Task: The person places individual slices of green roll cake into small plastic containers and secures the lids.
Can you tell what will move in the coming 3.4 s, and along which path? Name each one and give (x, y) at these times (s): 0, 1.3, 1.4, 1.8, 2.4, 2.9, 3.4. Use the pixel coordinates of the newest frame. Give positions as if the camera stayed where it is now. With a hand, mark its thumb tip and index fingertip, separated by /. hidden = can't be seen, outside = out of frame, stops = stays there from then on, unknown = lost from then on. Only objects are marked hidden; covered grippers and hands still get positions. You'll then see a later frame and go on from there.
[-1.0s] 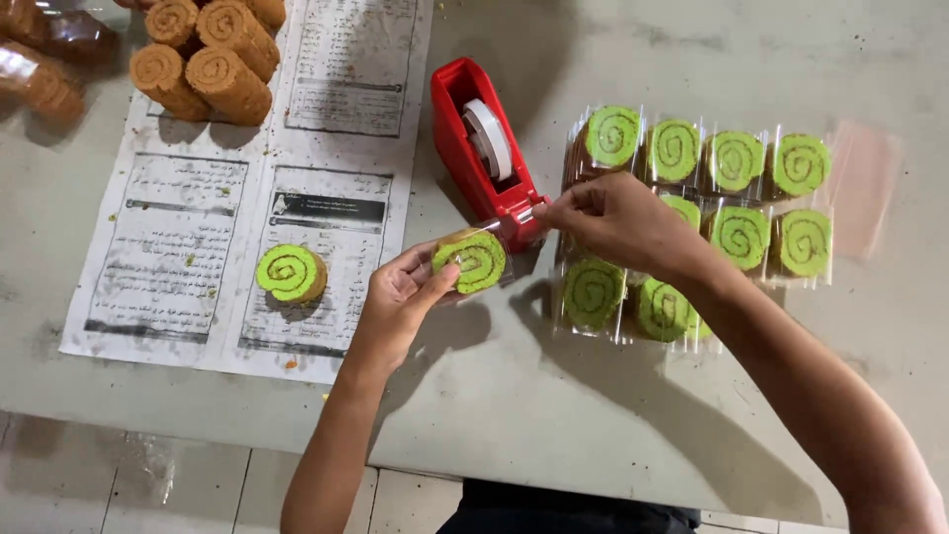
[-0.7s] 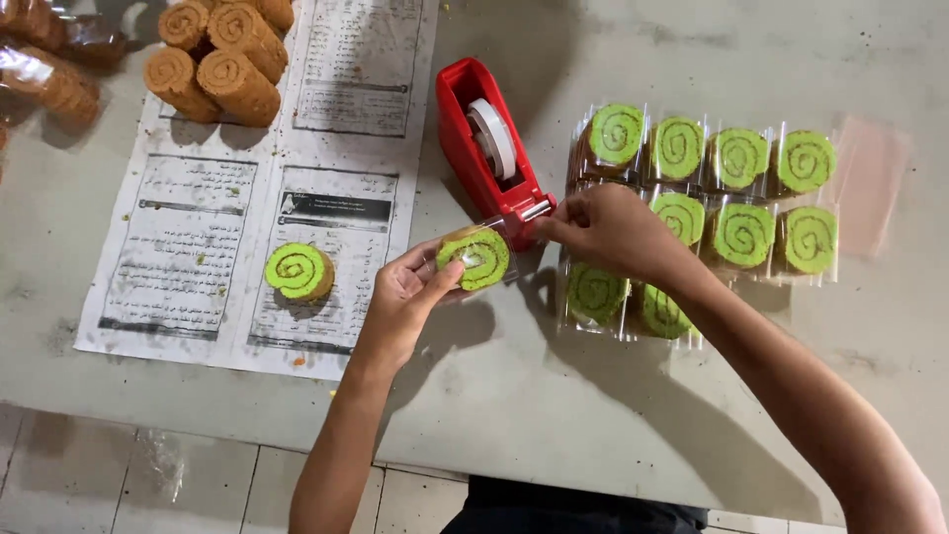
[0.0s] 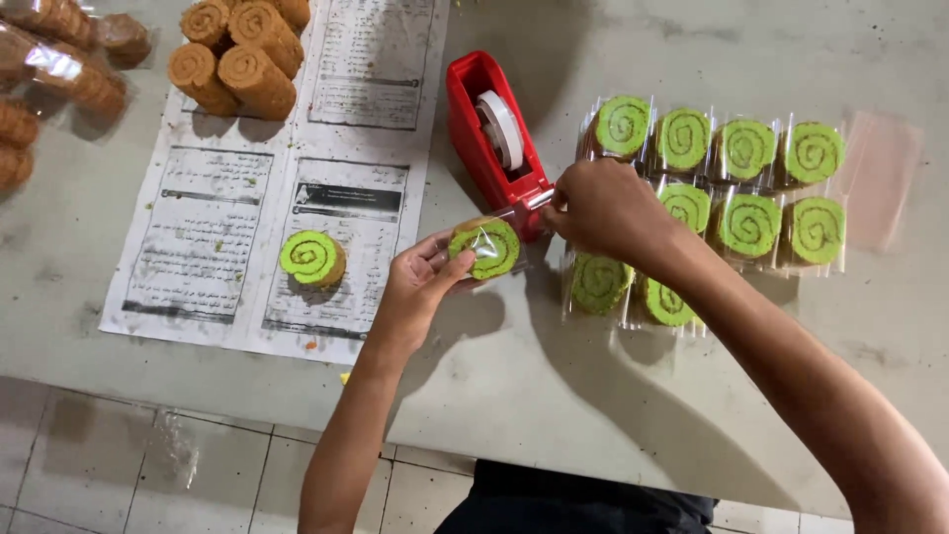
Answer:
green roll cake slice in clear plastic wrapper: (485, 248) (496, 258) stops
left hand: (473, 255)/(472, 227) (490, 265)/(494, 235) stops
right hand: (550, 217)/(558, 220) (508, 287)/(502, 259) (512, 286)/(505, 257) (515, 298)/(508, 231) (506, 295)/(509, 274) (513, 295)/(497, 258) (517, 318)/(497, 268)

